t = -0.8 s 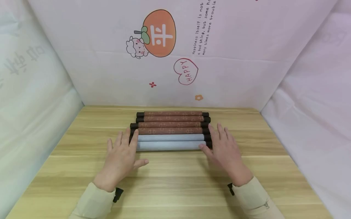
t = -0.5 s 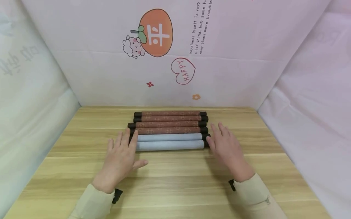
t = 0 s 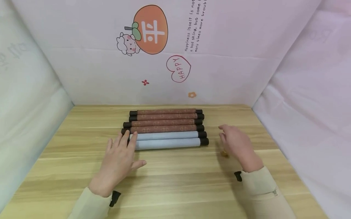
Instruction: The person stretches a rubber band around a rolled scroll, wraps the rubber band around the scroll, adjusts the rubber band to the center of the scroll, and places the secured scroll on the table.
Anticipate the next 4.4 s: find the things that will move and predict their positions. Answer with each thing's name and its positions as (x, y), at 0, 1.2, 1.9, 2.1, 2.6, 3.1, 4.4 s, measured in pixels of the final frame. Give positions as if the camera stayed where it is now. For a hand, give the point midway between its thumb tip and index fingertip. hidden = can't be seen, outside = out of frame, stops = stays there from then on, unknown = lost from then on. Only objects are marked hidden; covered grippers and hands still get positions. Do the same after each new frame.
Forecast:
yellow rubber band: (223, 154) hidden hidden hidden hidden (176, 149) (172, 147)
left hand: (144, 147) (147, 152) (155, 152) (159, 151) (172, 149) (184, 148) (177, 147)
right hand: (223, 131) (225, 151) (221, 143) (214, 142) (195, 142) (181, 149) (176, 148)

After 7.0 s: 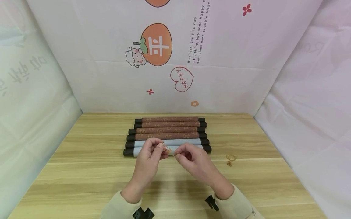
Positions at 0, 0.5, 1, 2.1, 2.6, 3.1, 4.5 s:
yellow rubber band: (171, 151) (171, 148) (175, 150) (175, 150) (177, 166) (184, 156) (209, 149)
left hand: (166, 143) (166, 144) (172, 147) (175, 152) (179, 154) (189, 159) (179, 148)
right hand: (180, 156) (186, 147) (185, 147) (185, 150) (185, 154) (192, 144) (211, 138)

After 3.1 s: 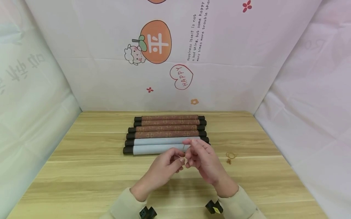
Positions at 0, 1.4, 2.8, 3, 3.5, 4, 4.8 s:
light blue rolled scroll: (167, 145) (167, 145) (165, 150) (166, 150) (166, 151) (165, 152) (164, 154)
yellow rubber band: (184, 155) (209, 148) (208, 149) (208, 149) (209, 150) stops
left hand: (188, 158) (179, 147) (180, 152) (182, 151) (182, 153) (184, 152) (180, 153)
right hand: (191, 143) (210, 137) stops

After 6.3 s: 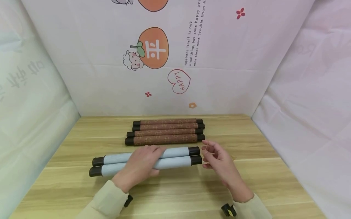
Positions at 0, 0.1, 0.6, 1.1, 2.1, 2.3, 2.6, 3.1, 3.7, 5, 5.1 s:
light blue rolled scroll: (146, 161) (146, 162) (147, 163) (151, 164) (152, 167) (151, 168) (151, 168) (149, 170) stops
yellow rubber band: (205, 157) (205, 157) (198, 156) (196, 160) (194, 163) (194, 164) (193, 166) (191, 166) (189, 165) (183, 159) (183, 159)
left hand: (166, 159) (165, 159) (166, 161) (171, 164) (183, 167) (184, 166) (184, 166) (182, 169) (179, 166) (178, 158) (178, 157)
right hand: (206, 147) (205, 147) (198, 153) (194, 160) (193, 163) (192, 163) (191, 164) (192, 164) (195, 160) (186, 172) (186, 173)

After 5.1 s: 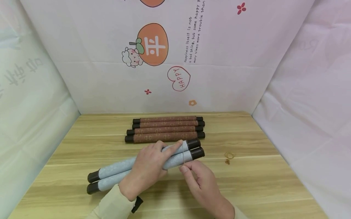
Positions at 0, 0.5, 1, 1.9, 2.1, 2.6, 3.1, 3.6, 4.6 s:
light blue rolled scroll: (147, 166) (151, 166) (154, 170) (147, 166) (145, 165) (140, 164) (140, 161) (142, 155) (152, 158)
yellow rubber band: (183, 157) (185, 157) (186, 164) (184, 155) (183, 154) (183, 164) (181, 158) (182, 148) (187, 160)
left hand: (178, 155) (178, 157) (180, 164) (173, 152) (172, 150) (166, 147) (163, 143) (163, 139) (174, 153)
right hand: (186, 170) (188, 175) (182, 166) (189, 172) (191, 178) (202, 193) (206, 191) (213, 175) (206, 151)

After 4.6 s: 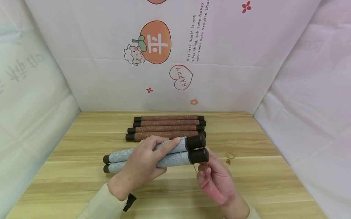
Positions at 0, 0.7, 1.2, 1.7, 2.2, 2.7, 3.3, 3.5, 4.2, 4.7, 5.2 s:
light blue rolled scroll: (154, 158) (144, 160) (140, 161) (140, 164) (140, 165) (140, 169) (141, 171) (140, 170) (136, 168) stops
yellow rubber band: (189, 160) (188, 160) (192, 160) (191, 161) (190, 161) (189, 166) (185, 164) (183, 165) (179, 161) (179, 161) (181, 164)
left hand: (176, 152) (174, 158) (175, 157) (179, 158) (179, 159) (179, 163) (176, 166) (175, 165) (172, 164) (170, 162) (170, 163)
right hand: (208, 151) (202, 147) (191, 153) (188, 154) (187, 157) (187, 162) (189, 158) (190, 157) (190, 161) (195, 157) (191, 161)

